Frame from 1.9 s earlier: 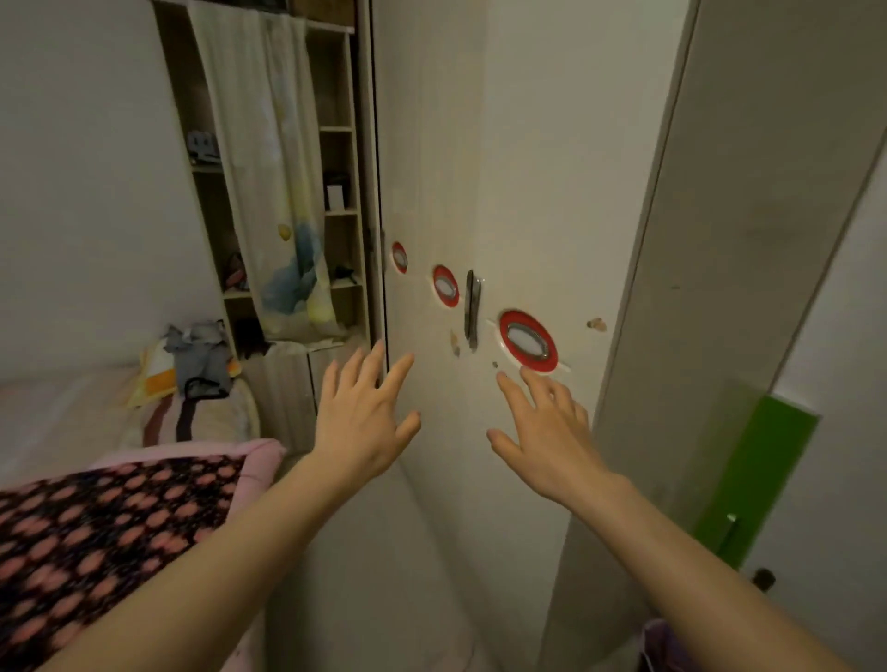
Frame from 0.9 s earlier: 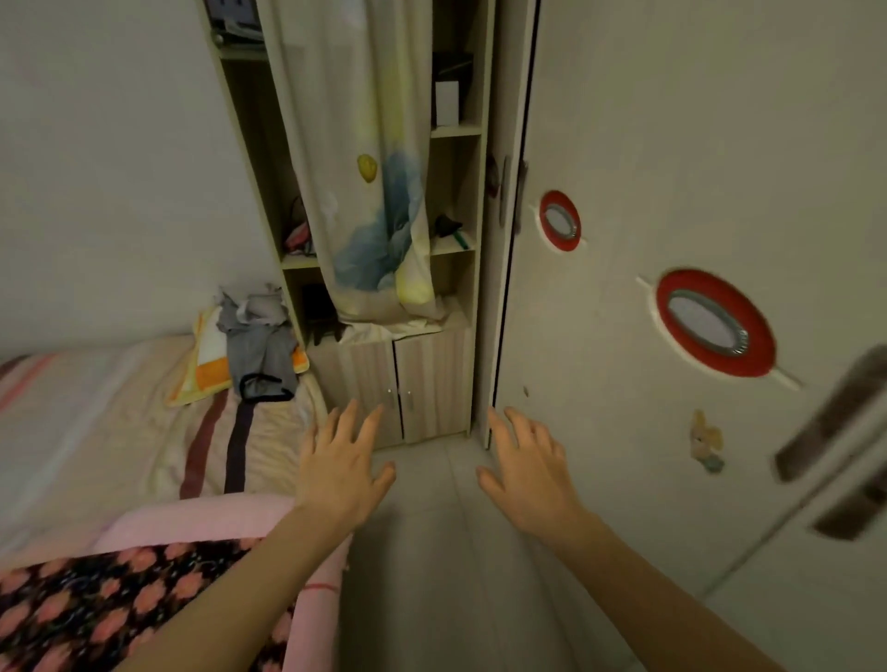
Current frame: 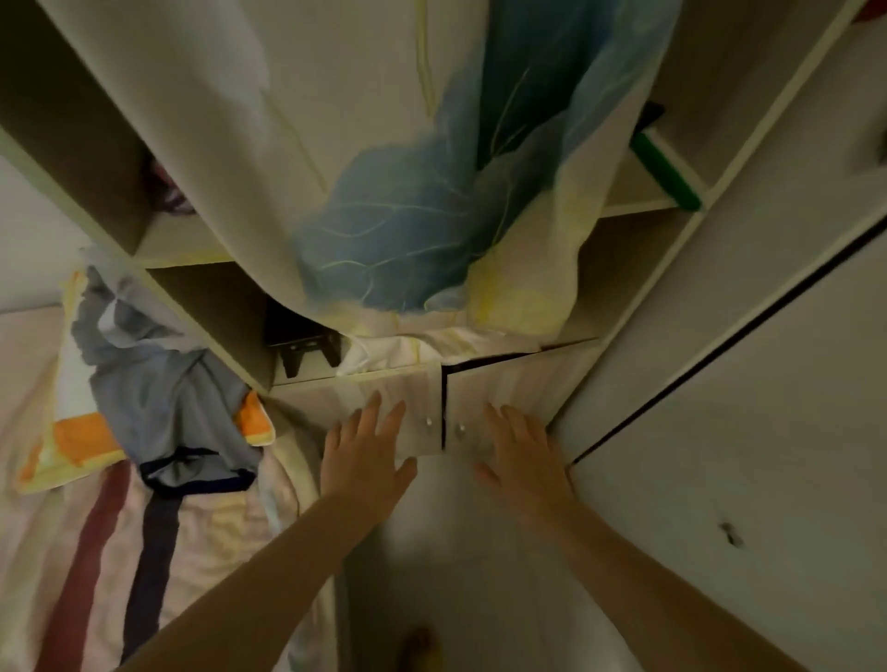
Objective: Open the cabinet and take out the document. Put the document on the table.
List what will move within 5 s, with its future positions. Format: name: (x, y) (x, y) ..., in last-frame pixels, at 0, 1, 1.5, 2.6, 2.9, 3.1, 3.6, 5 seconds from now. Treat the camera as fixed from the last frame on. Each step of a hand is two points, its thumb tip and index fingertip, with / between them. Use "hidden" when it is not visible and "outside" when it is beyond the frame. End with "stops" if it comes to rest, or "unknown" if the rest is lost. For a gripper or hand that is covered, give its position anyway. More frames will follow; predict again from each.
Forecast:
white stapled paper document: hidden (484, 391) (484, 391) (470, 387) (483, 411) (488, 431) (504, 482) hidden
light wood cabinet door: (510, 392) (554, 426) (601, 428) (610, 435) stops
left hand: (420, 450)/(403, 390) (432, 408)/(422, 361) (440, 417)/(423, 367) (466, 428)/(455, 408) (465, 452)/(446, 420) (465, 472)/(445, 439) (464, 529)/(461, 492) unknown
right hand: (475, 454)/(488, 395) (528, 505)/(541, 469) (583, 484)/(588, 455) (497, 408)/(503, 389) (511, 436)/(523, 403) (516, 462)/(526, 427) (547, 502)/(554, 479) unknown

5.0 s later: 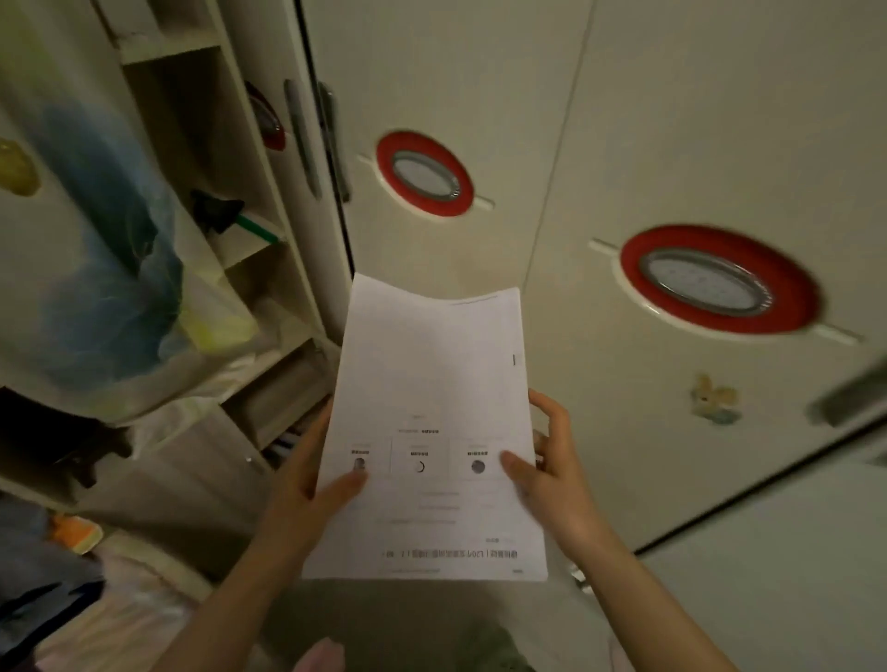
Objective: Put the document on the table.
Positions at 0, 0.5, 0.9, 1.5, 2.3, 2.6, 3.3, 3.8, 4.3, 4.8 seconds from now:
white stapled paper document: (430, 432) (886, 649) outside hidden hidden hidden hidden hidden hidden hidden
left hand: (373, 460)/(347, 402) (765, 650)/(763, 554) outside unknown
right hand: (503, 455)/(519, 396) outside outside unknown

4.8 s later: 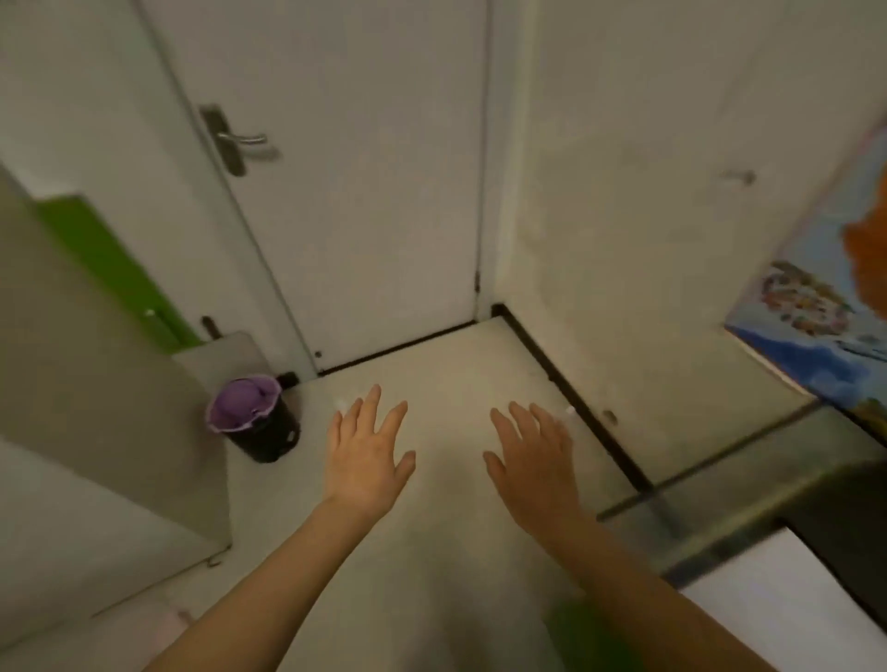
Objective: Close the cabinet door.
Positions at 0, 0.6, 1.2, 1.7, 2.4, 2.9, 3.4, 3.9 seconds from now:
left hand: (417, 442)/(403, 391) outside outside outside outside outside outside outside
right hand: (488, 481)/(497, 433) outside outside outside outside outside outside outside

